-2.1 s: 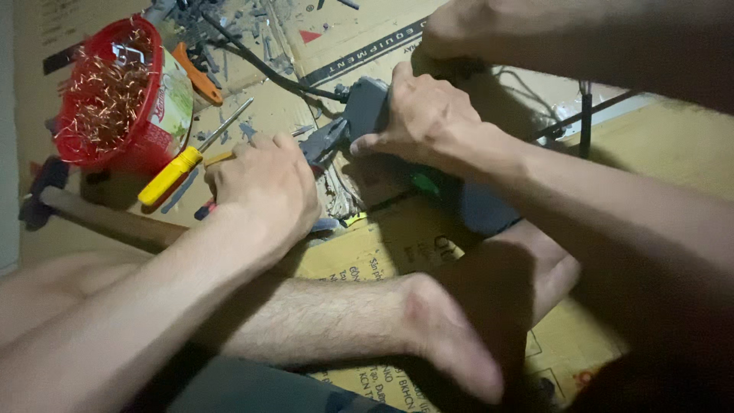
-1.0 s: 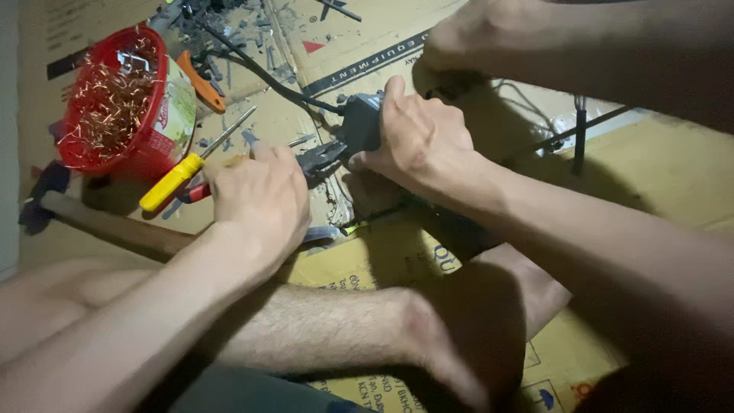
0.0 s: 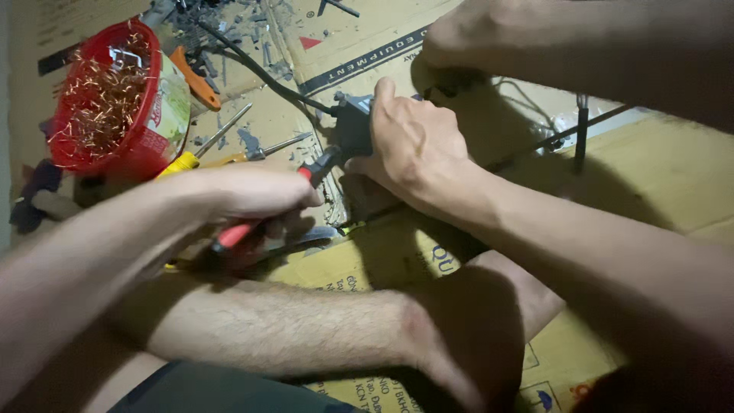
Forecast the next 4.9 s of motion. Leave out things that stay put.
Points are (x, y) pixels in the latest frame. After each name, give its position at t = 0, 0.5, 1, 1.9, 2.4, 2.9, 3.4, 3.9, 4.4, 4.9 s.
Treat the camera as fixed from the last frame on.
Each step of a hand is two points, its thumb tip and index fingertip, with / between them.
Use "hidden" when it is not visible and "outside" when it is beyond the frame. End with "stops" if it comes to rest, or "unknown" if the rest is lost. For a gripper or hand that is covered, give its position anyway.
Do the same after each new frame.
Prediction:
red and black pliers: (296, 187) (311, 222) (308, 216) (269, 173) (273, 176) (289, 204) (318, 208) (263, 185) (266, 179) (266, 175)
left hand: (313, 204)/(296, 220) (309, 191)/(311, 203) (322, 183)/(329, 197) (269, 194)/(257, 165) (279, 175)/(252, 184) (320, 204)/(298, 206) (312, 178)/(307, 185) (271, 219)/(254, 195) (258, 192)/(259, 184) (255, 183)/(251, 180)
right hand: (339, 168)/(391, 114) (335, 183)/(379, 129) (342, 169)/(390, 112) (340, 165)/(395, 107) (340, 164)/(394, 112) (339, 176)/(382, 119) (343, 167)/(389, 115) (344, 169)/(383, 114) (347, 167)/(387, 118) (345, 171)/(388, 118)

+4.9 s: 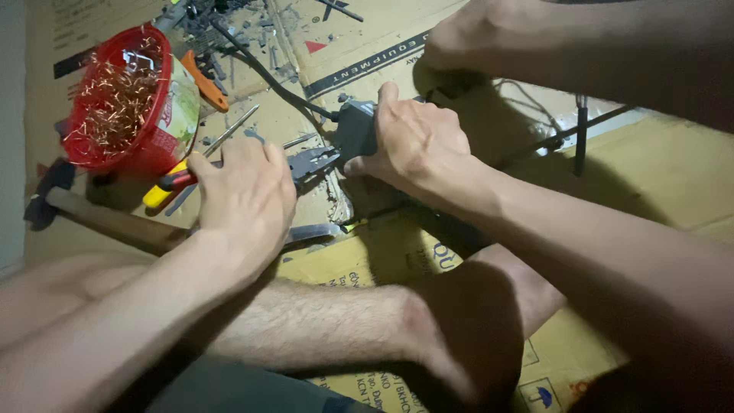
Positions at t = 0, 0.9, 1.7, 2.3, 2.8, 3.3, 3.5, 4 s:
red and black pliers: (273, 173) (277, 170) (281, 195) (278, 170) (286, 177) (287, 179) (286, 177) (294, 196)
left hand: (262, 181)/(259, 178) (279, 193)/(260, 168) (317, 191)/(312, 203) (273, 194)/(270, 168) (296, 178)/(273, 177) (295, 212)/(283, 180) (278, 178)/(278, 187) (298, 219)/(302, 232)
right hand: (350, 169)/(392, 118) (347, 161)/(399, 116) (341, 158)/(400, 110) (343, 156)/(403, 112) (344, 158)/(403, 112) (343, 156)/(402, 112) (344, 156)/(401, 115) (369, 150)/(380, 117)

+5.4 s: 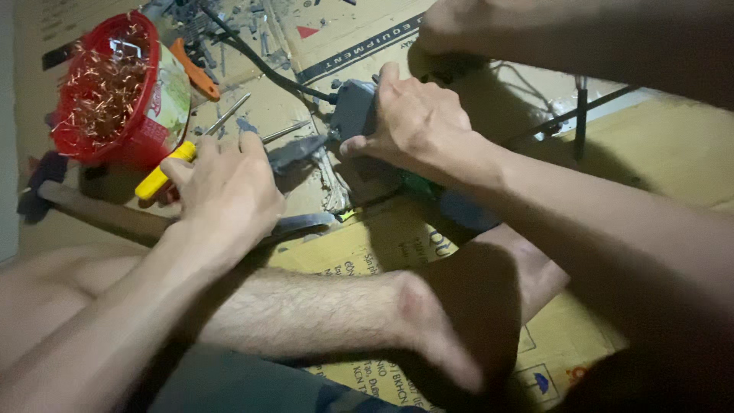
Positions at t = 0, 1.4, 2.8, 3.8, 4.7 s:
red and black pliers: (264, 168) (272, 194) (265, 193) (271, 192) (273, 200)
black power adapter with cable: (411, 153) (417, 144) (426, 136) (425, 127) (431, 128)
left hand: (260, 190)/(255, 168) (271, 205)/(267, 181) (272, 201)/(258, 183) (271, 203)/(267, 183) (208, 183)/(188, 137)
right hand: (339, 148)/(394, 94) (355, 131)/(394, 80) (364, 144)/(396, 79) (357, 77)/(379, 90) (364, 76)/(366, 81)

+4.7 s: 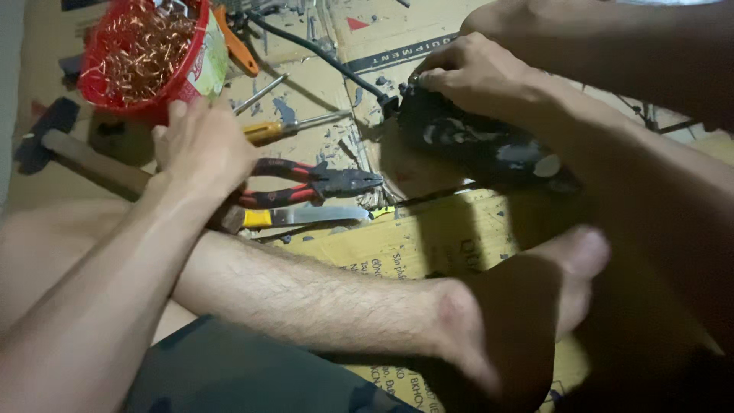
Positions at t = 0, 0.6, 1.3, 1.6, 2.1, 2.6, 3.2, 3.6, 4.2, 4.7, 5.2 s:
black power adapter with cable: (476, 138) (484, 140) (482, 135) (481, 135) (483, 136) (480, 140) (482, 138) (481, 138) (484, 127) stops
yellow-handled screwdriver: (229, 112) (285, 111) (356, 124) (367, 129) (374, 151) (358, 124) (378, 160) (352, 136) (305, 154) (222, 109) (224, 122)
amber-handled screwdriver: (289, 128) (289, 128) (289, 128) (289, 128) (289, 128) (289, 128) (289, 128) (289, 128) (289, 128) (273, 113) (279, 105)
left hand: (240, 156)/(225, 106) (317, 117)/(311, 130) (369, 131)/(375, 119) (380, 123)/(379, 108) (411, 145)/(397, 146) (328, 129)/(357, 103) (379, 125)/(404, 151) (374, 138)/(355, 146) (327, 154)/(312, 153) (248, 144)/(231, 125) (288, 196)/(295, 158)
right hand: (422, 75)/(418, 81) (428, 87)/(415, 80) (431, 88)/(418, 83) (431, 93)/(414, 80) (427, 88)/(415, 82) (429, 95)/(414, 82) (432, 90)/(416, 87) (432, 93)/(416, 90) (442, 142)/(475, 126) (436, 150)/(469, 116) (440, 146)/(468, 107)

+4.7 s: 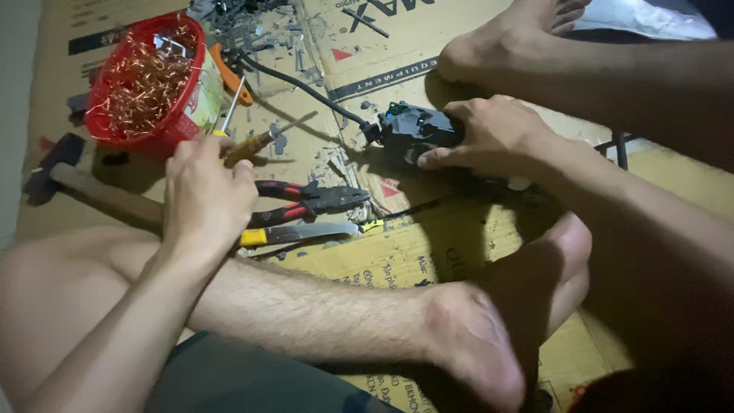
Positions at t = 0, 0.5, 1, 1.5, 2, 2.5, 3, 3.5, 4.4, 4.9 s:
red and black pliers: (298, 201) (299, 199) (292, 168) (291, 173) (293, 170) (300, 165) (283, 191) (271, 200) (282, 149) (282, 149)
black power adapter with cable: (459, 143) (459, 139) (457, 134) (457, 132) (460, 130) (461, 142) (445, 102) (450, 164) (448, 171) (440, 154)
amber-handled screwdriver: (266, 139) (271, 131) (271, 131) (271, 131) (271, 131) (271, 131) (271, 131) (271, 131) (271, 131) (272, 120)
yellow-handled knife: (278, 235) (278, 235) (278, 235) (278, 235) (278, 235) (279, 245) (279, 251) stops
left hand: (243, 167)/(228, 151) (282, 214)/(287, 179) (277, 185)/(258, 169) (227, 163)/(204, 143) (290, 206)/(259, 174) (285, 185)/(272, 180) (252, 224)/(253, 217) (242, 221)/(247, 218) (278, 169)/(254, 157) (279, 169)/(261, 161)
right hand: (417, 166)/(448, 133) (422, 162)/(447, 125) (411, 157)/(443, 125) (407, 156)/(454, 129) (419, 163)/(445, 126) (419, 145)/(443, 129) (414, 119)/(421, 83) (384, 141)/(411, 117) (398, 204)/(423, 147) (396, 188)/(419, 133)

